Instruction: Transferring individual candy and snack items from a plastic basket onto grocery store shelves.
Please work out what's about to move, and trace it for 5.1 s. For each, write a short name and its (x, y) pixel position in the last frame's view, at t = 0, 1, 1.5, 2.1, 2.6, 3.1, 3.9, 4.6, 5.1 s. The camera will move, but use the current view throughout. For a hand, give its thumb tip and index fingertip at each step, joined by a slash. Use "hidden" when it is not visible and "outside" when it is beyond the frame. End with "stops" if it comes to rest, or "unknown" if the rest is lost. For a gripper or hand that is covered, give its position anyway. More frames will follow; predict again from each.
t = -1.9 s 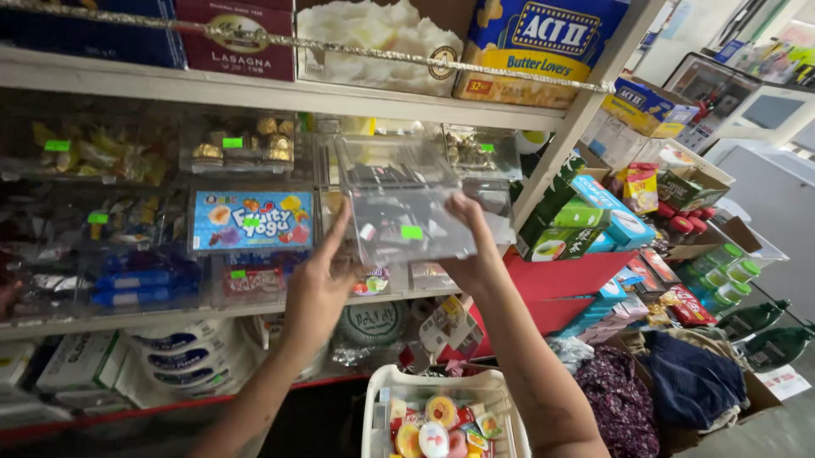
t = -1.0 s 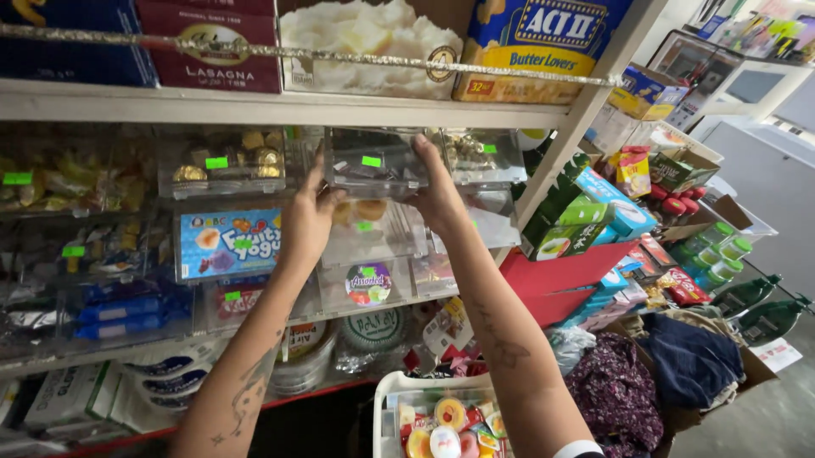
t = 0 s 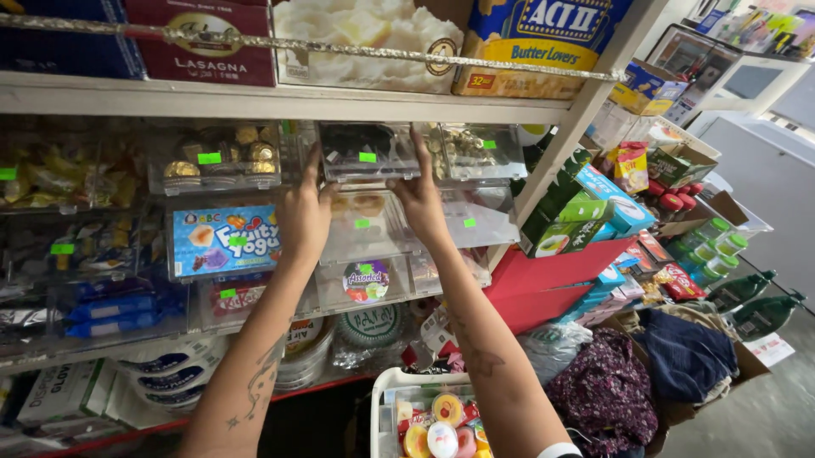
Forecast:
clear plastic bin with dark packets: (368, 150) (354, 172) stops
clear bin lid with green price sticker: (363, 225) (354, 222) (354, 224) (352, 293) (364, 302) stops
white-topped jelly cup: (442, 440) (442, 440) (442, 440) (442, 440) (442, 440) (442, 440) (435, 453) (409, 277) hidden
left hand: (334, 188)/(315, 144) (330, 247)/(309, 216) (329, 249)/(302, 221) (308, 328)/(295, 302) (349, 420)/(352, 425) outside outside/(401, 445) (392, 297)/(382, 258) (371, 271)/(346, 245)
right hand: (388, 182)/(417, 129) (397, 237)/(403, 204) (408, 240)/(409, 209) (436, 309)/(433, 280) (433, 457)/(427, 443) outside outside/(450, 432) (406, 295)/(423, 246) (337, 232)/(349, 223)

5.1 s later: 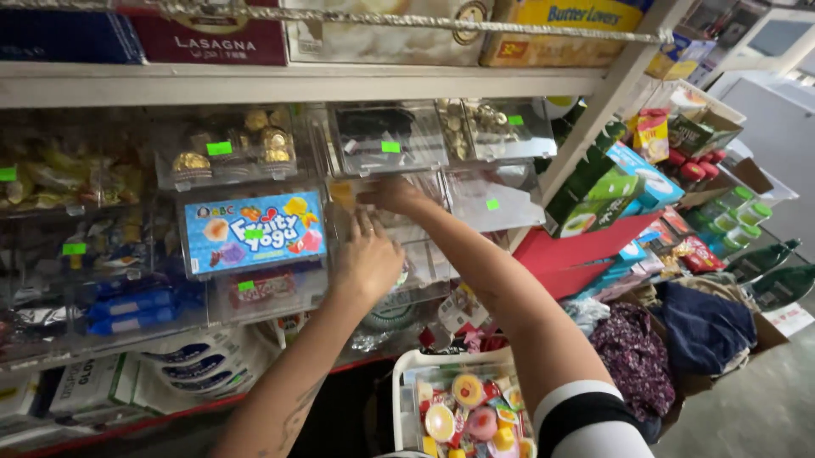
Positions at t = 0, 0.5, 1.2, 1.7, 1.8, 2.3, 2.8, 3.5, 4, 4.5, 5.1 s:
orange jelly cup with red center: (467, 391) (467, 391) (472, 395) (469, 391) (470, 389) (507, 303) (409, 199) (394, 183) (393, 191) hidden hidden
left hand: (399, 243)/(372, 216) (378, 231)/(358, 202) (472, 305)/(471, 302) (462, 357)/(463, 345) (463, 362)/(470, 349) (462, 272)/(469, 261) (392, 201)/(392, 186) (397, 195)/(406, 174) (391, 206)/(395, 182) (430, 283)/(439, 258) (420, 441)/(428, 427)
right hand: (359, 202)/(370, 193) (372, 216)/(368, 207) (468, 399)/(475, 373) (468, 395)/(484, 386) (476, 393)/(485, 384) (534, 300)/(539, 289) (430, 196)/(435, 188) (398, 193)/(399, 178) (395, 205)/(399, 185) (462, 295)/(453, 271) (434, 454)/(460, 414)

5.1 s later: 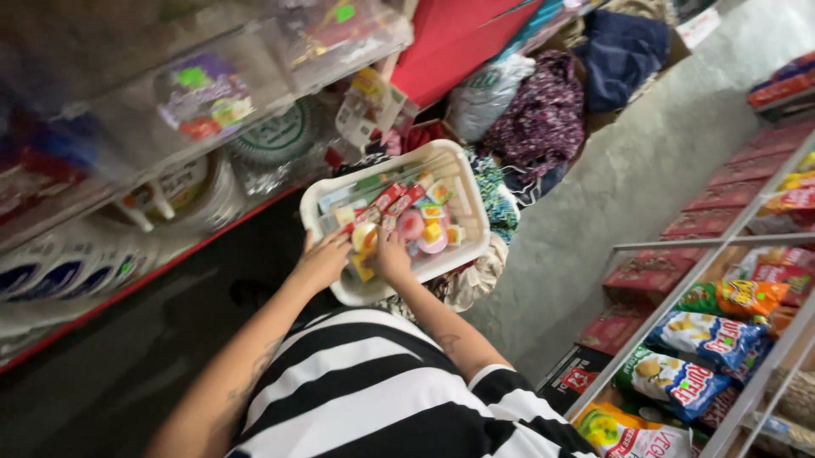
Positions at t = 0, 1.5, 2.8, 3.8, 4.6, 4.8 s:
yellow jelly cup: (365, 237) (162, 20) (70, 3) (70, 3) (70, 3) hidden
pink jelly cup with red center: (410, 224) (410, 224) (410, 224) (405, 230) outside outside
left hand: (344, 262)/(349, 248) (117, 14)/(137, 3) (246, 125)/(260, 111) (377, 262)/(380, 244) (177, 10)/outside outside
right hand: (364, 266)/(380, 226) outside (311, 131)/(275, 78) (400, 231)/(418, 221) (215, 54)/outside (189, 23)/outside

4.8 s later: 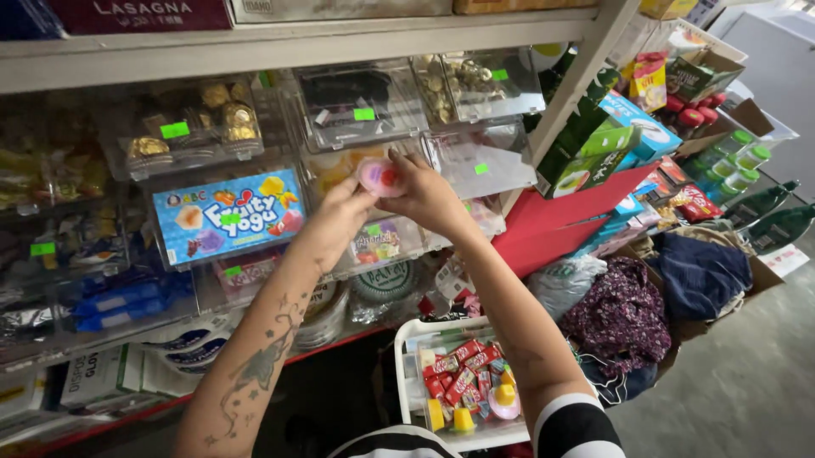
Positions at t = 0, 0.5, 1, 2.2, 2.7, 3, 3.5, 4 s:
pink jelly cup with red center: (382, 177) (356, 180) (335, 182) stops
pale pink jelly cup: (504, 403) (504, 403) (504, 403) (497, 394) (446, 393) (425, 380) (453, 280) hidden
left hand: (374, 190)/(381, 167) (355, 180)/(357, 171) (416, 247)/(423, 202) (424, 394)/(432, 387) (432, 389)/(436, 378) (426, 375)/(431, 377) (445, 287)/(437, 257) (369, 211)/(363, 200)
right hand: (381, 205)/(391, 149) (348, 195)/(343, 158) (426, 247)/(415, 214) (479, 385)/(505, 367) (434, 397)/(461, 377) (420, 398)/(442, 364) (450, 313)/(455, 267) (381, 190)/(387, 188)

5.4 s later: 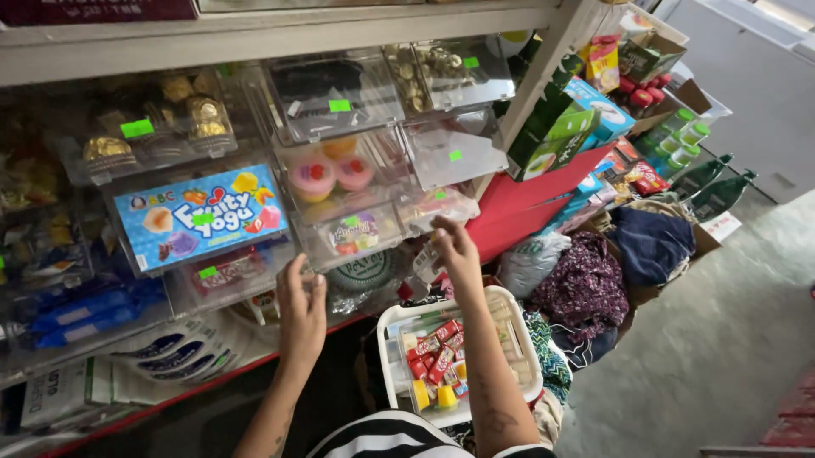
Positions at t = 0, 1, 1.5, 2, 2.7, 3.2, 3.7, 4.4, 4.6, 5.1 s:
clear bin lid with green price sticker: (367, 242) (350, 177) stops
Fruity Yogu bin lid: (201, 218) (201, 218) (201, 218) (219, 209) (240, 283) (255, 290) stops
left hand: (321, 278)/(304, 257) (320, 226)/(303, 194) (225, 237)/(185, 208) (172, 248)/(121, 220) (147, 326)/(166, 313) (299, 317)/(293, 313) (214, 229)/(201, 235) (261, 239)/(231, 238) (247, 224)/(242, 240) (244, 236)/(223, 246)
right hand: (443, 232)/(438, 222) (386, 214)/(384, 185) (353, 221)/(349, 189) (275, 248)/(268, 205) (305, 299)/(298, 267) (303, 289)/(284, 273) (245, 183)/(227, 172) (231, 206)/(221, 196) (235, 206)/(225, 190) (335, 276)/(307, 245)

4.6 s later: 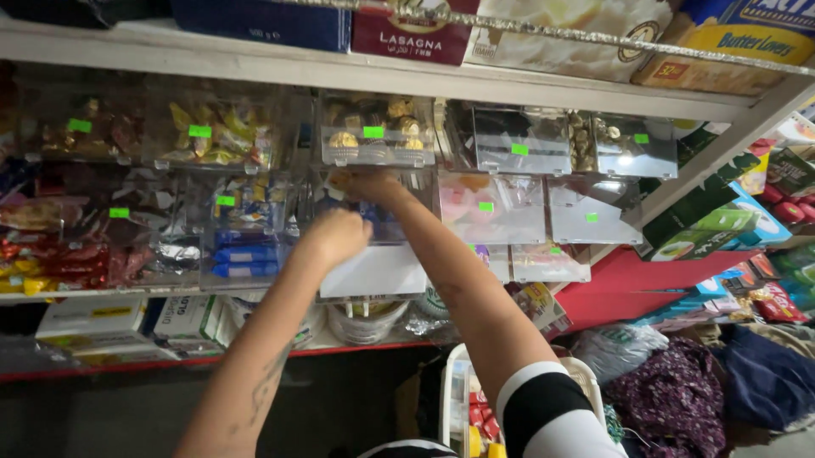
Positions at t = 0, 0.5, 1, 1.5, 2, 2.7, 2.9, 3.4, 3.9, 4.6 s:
clear bin lid with green price sticker: (490, 209) (490, 209) (490, 209) (490, 209) (490, 209) (490, 209) (490, 209) (490, 209) (495, 226) (516, 242)
yellow jelly cup with orange center: hidden hidden hidden hidden hidden hidden hidden (518, 404) (542, 301) (561, 314)
small yellow jelly cup: (474, 441) (474, 441) (474, 441) (474, 441) (474, 441) (497, 425) (492, 415) (494, 434) stops
left hand: (369, 225)/(358, 236) (365, 235)/(344, 237) (496, 446)/(486, 442) (487, 430)/(489, 427) (498, 379)/(495, 372) (505, 441)/(517, 402) (486, 441)/(493, 413) (547, 345)/(559, 320) (471, 258)/(450, 225) (463, 248)/(461, 234)
right hand: (352, 202)/(347, 185) (456, 305)/(442, 268) (530, 435)/(530, 425) (529, 425)/(525, 423) (507, 412)/(511, 407) (448, 447)/(458, 425) (446, 444)/(459, 415) (527, 381)/(528, 375) (544, 268)/(553, 236) (571, 282)/(587, 241)

